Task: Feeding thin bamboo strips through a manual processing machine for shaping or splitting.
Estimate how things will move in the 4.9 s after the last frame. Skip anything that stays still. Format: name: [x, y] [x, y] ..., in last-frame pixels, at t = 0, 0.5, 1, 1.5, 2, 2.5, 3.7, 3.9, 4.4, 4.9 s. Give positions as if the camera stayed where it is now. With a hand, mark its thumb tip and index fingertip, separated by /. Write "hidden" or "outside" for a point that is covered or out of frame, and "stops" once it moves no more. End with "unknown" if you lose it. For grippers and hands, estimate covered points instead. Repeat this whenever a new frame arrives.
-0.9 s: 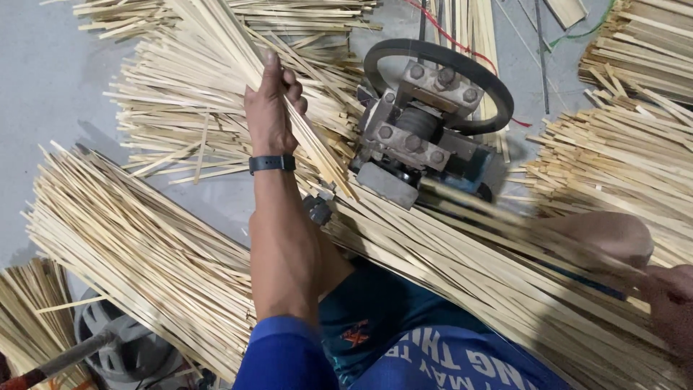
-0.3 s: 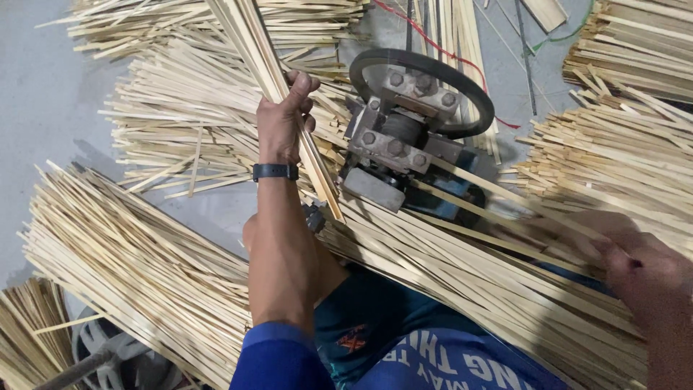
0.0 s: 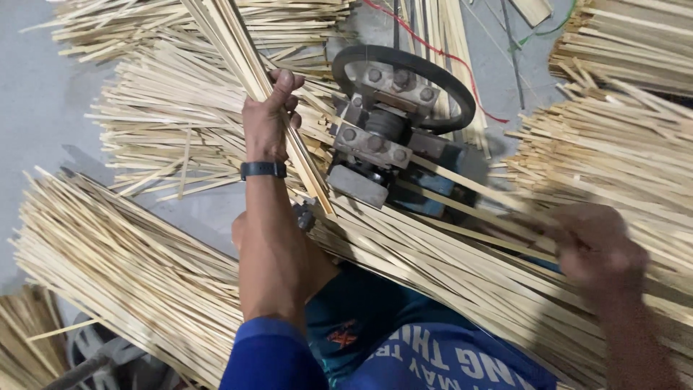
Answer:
bundle of bamboo strips: [263, 95] [256, 97] [244, 88] [216, 67] [225, 92] [252, 88] [237, 88] [238, 90] [227, 74] [129, 104]
thin bamboo strip: [460, 181] [284, 102] [191, 55] hidden hidden hidden hidden hidden hidden hidden
thin bamboo strip: [504, 225] [512, 229] [540, 213] [467, 171] [290, 95] [218, 57] hidden hidden hidden hidden
thin bamboo strip: hidden hidden [518, 240] [518, 240] [508, 234] [538, 195] [207, 59] [213, 60] [211, 53] [168, 91]
left hand: [287, 75]/[283, 77] [273, 79]/[280, 88] [252, 72]/[266, 81] [195, 22]/[214, 42] [247, 72]/[236, 74] [254, 55]/[261, 63] [252, 67]/[260, 75] [245, 64]/[245, 66] [241, 57]/[251, 57] [153, 88]/[159, 94]
right hand: [566, 227]/[574, 219] [524, 242]/[527, 232] [577, 232]/[583, 223] [498, 195]/[501, 175] [503, 241]/[504, 229] [576, 230]/[576, 211] [498, 257]/[497, 250] [509, 254]/[510, 248] [508, 255]/[511, 246] [570, 273]/[569, 268]

